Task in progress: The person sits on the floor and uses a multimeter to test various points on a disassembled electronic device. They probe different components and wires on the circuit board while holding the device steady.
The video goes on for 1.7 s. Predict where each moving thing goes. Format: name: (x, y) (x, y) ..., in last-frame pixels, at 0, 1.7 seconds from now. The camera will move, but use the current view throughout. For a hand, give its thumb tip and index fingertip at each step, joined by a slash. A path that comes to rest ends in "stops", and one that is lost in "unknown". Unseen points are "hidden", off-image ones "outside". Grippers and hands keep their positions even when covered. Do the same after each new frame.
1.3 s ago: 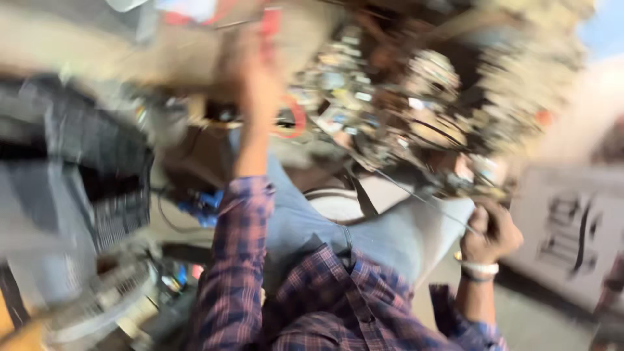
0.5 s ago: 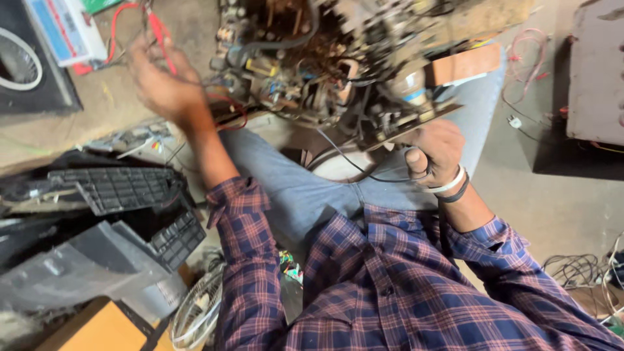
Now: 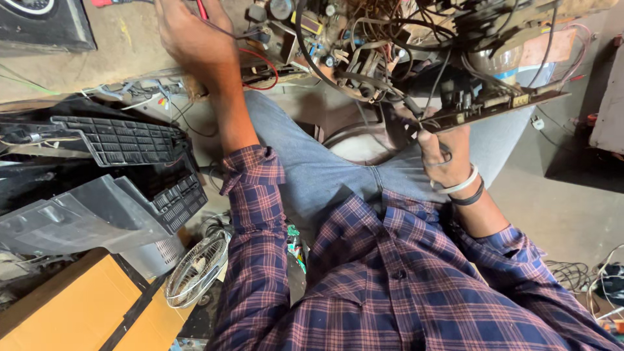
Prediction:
black multimeter probe: (437, 146) (398, 109)
left hand: outside (215, 2)/(196, 9)
right hand: (419, 124)/(402, 111) (367, 99)/(361, 106)

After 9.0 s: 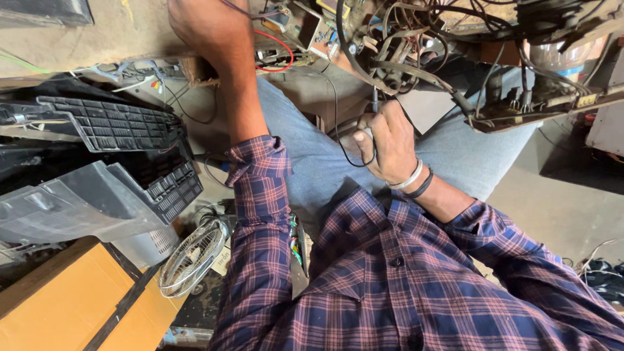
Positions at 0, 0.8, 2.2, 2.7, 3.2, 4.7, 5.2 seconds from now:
right hand: (354, 134)/(365, 124) (355, 139)/(365, 131) (337, 130)/(345, 119) (337, 130)/(345, 121) (348, 127)/(355, 123) outside outside

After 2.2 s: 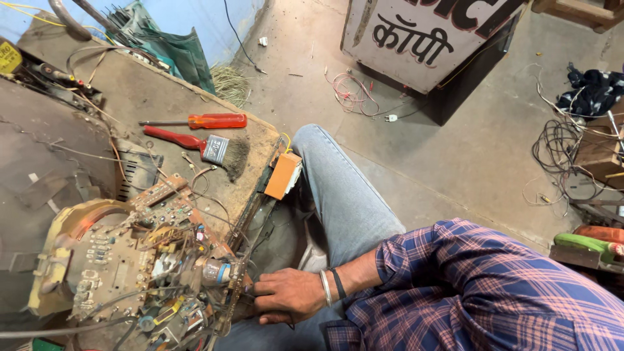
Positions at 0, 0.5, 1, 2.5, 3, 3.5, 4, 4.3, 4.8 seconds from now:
red multimeter probe: hidden hidden hidden (134, 345) (118, 296) (127, 289) (129, 291) stops
black multimeter probe: hidden hidden hidden hidden hidden hidden (305, 205) (304, 263) (303, 266)
right hand: (262, 325)/(261, 311) (262, 325)/(263, 311) (260, 320)/(265, 308) (241, 177)/(243, 165) (255, 167)/(256, 156) (259, 171)/(258, 161) (305, 211)/(290, 185) (290, 266)/(280, 242) (281, 267)/(283, 250)

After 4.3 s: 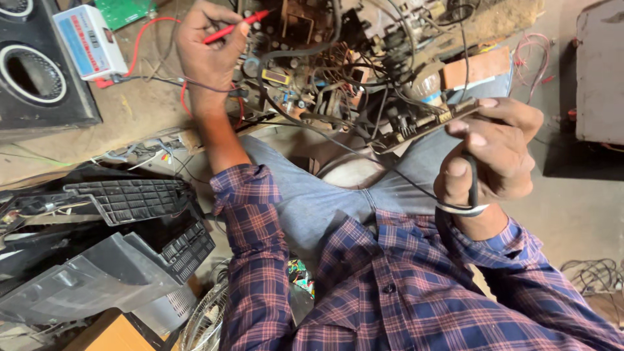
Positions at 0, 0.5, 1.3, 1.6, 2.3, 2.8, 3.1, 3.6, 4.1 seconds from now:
black multimeter probe: (471, 171) (464, 172) (461, 173) (460, 176) (461, 174) (511, 177) (499, 151) (496, 139) (488, 142)
right hand: (453, 159)/(471, 130) (440, 151)/(462, 139) (434, 153)/(457, 142) (432, 153)/(454, 141) (439, 151)/(459, 141) (498, 154)/(511, 131) (459, 117)/(480, 122) (451, 100)/(472, 106) (452, 112)/(471, 112)

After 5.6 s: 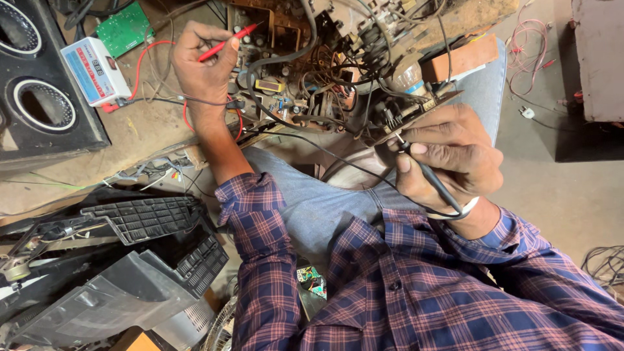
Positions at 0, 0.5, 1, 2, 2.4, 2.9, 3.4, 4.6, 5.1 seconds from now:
black multimeter probe: (427, 173) (428, 171) (428, 171) (433, 171) (435, 167) (435, 165) (436, 166) (441, 167) (480, 176)
right hand: (400, 148)/(424, 145) (402, 153)/(431, 147) (402, 149)/(430, 145) (408, 152)/(436, 144) (412, 147)/(437, 141) (411, 143)/(436, 136) (410, 146)/(437, 138) (412, 147)/(444, 141) (449, 158)/(477, 138)

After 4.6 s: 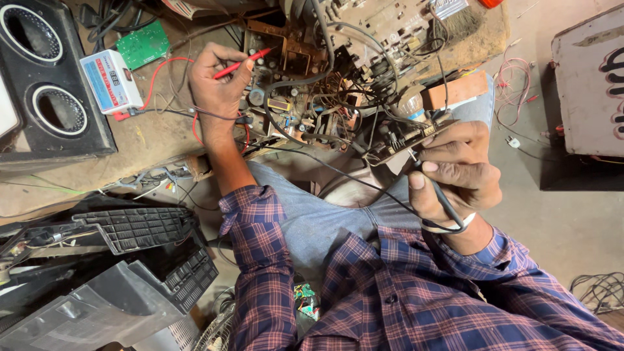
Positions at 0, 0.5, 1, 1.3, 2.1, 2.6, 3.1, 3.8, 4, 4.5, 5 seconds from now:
black multimeter probe: (437, 189) (472, 198) (468, 161) (466, 159) (474, 142) (474, 139) (473, 141) (484, 145) (508, 134) (498, 136) (495, 137)
right hand: (411, 169)/(439, 165) (445, 181)/(469, 164) (418, 137)/(444, 143) (411, 137)/(443, 147) (421, 146)/(459, 138) (417, 146)/(461, 130) (415, 146)/(463, 131) (417, 144)/(483, 124) (440, 134)/(506, 112) (442, 128)/(496, 117) (441, 129)/(492, 120)

